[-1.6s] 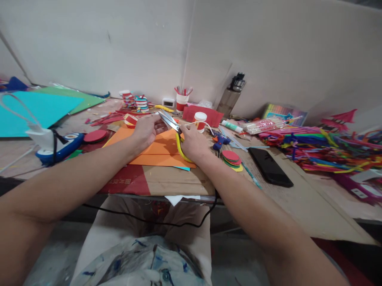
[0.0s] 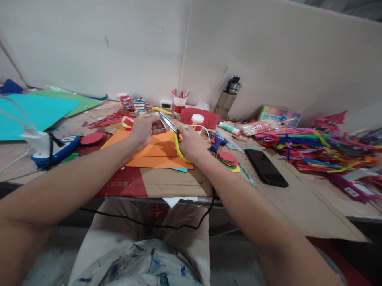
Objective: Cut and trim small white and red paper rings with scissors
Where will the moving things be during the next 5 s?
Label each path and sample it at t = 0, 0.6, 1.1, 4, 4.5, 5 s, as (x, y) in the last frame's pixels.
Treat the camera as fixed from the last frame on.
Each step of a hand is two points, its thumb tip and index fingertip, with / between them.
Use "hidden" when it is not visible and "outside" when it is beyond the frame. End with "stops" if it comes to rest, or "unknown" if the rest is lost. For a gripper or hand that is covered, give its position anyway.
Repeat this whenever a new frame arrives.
yellow-handled scissors: (175, 133) (183, 130) (191, 126) (191, 123) (186, 124) (201, 119)
white paper ring: (160, 121) (164, 117) (167, 131) (166, 143) stops
round white paper cup base: (157, 118) (161, 114) hidden (138, 131) stops
thin white paper strip: hidden hidden hidden (179, 130) (182, 129) (189, 118)
left hand: (162, 117)/(164, 117) (164, 116)/(164, 117) (165, 115)/(165, 120) (182, 134)/(183, 127) unknown
right hand: (180, 137)/(177, 130) (183, 132)/(180, 126) (181, 122)/(184, 126) (181, 123)/(184, 126) (177, 127)/(179, 123) (191, 116)/(191, 117)

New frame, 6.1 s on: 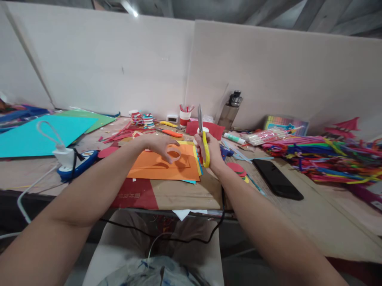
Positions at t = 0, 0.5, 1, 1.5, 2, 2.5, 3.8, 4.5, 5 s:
yellow-handled scissors: (203, 137) (204, 135) (204, 133) (205, 134) (206, 137) (201, 138) (188, 142) stops
white paper ring: (173, 153) (173, 153) (176, 141) (182, 135) (188, 141) (185, 143) (170, 126) stops
left hand: (172, 161)/(180, 147) (172, 161)/(178, 152) (179, 148)/(183, 138) (181, 136)/(178, 139) (192, 151)/(191, 141) (190, 144)/(188, 141) (174, 123)/(171, 124) stops

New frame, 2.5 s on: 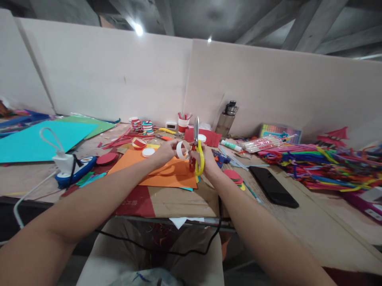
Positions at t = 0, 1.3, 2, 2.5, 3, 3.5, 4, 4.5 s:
yellow-handled scissors: (198, 145) (185, 149) stops
white paper ring: (183, 150) (169, 134) stops
left hand: (188, 151)/(186, 148) (173, 131)/(170, 131) (174, 132)/(170, 132) (174, 132)/(168, 133) stops
right hand: (187, 151)/(191, 145) (178, 152)/(181, 154) unknown

